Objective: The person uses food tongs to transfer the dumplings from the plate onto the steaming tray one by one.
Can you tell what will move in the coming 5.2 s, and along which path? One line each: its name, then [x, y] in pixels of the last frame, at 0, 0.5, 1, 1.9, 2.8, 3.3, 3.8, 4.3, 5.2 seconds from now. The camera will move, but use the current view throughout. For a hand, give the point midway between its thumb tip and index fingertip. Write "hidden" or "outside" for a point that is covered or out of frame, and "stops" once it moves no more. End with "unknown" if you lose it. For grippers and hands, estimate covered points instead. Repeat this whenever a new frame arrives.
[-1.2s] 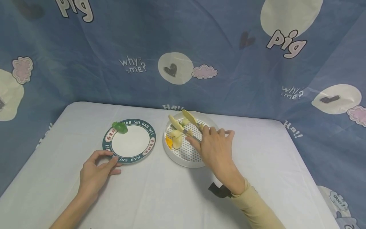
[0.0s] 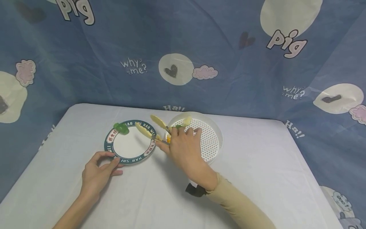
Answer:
yellow-tipped metal food tongs: [162, 134] [147, 137] [139, 139] [136, 140] [142, 139] [151, 135] [166, 132] [180, 131] [205, 133]
green dumpling: [121, 128] [121, 128] [121, 128] [121, 128] [125, 128] [135, 123] [148, 119] [164, 117] [189, 117]
right hand: [161, 140] [148, 142] [139, 142] [136, 144] [142, 142] [152, 140] [165, 137] [179, 136] [202, 136]

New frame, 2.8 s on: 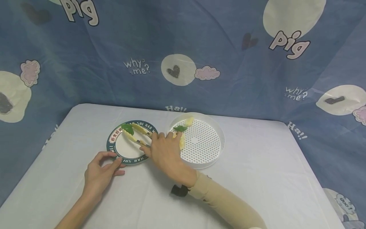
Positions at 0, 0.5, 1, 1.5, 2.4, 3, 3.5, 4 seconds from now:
yellow-tipped metal food tongs: [144, 139] [154, 136] [168, 132] [182, 131] [207, 133] [212, 134] [210, 134] [201, 134]
green dumpling: [128, 128] [137, 123] [150, 119] [166, 117] [191, 117] [197, 117] [189, 138] [189, 138]
right hand: [145, 142] [154, 141] [167, 137] [181, 136] [204, 137] [211, 143] [208, 144] [199, 141]

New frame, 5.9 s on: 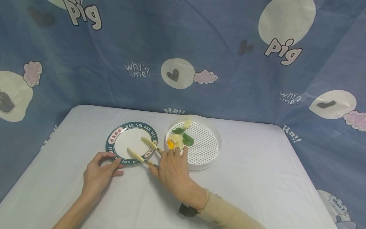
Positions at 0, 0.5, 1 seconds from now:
yellow-tipped metal food tongs: [153, 156] [154, 163] [153, 164]
right hand: [154, 162] [155, 169] [154, 171]

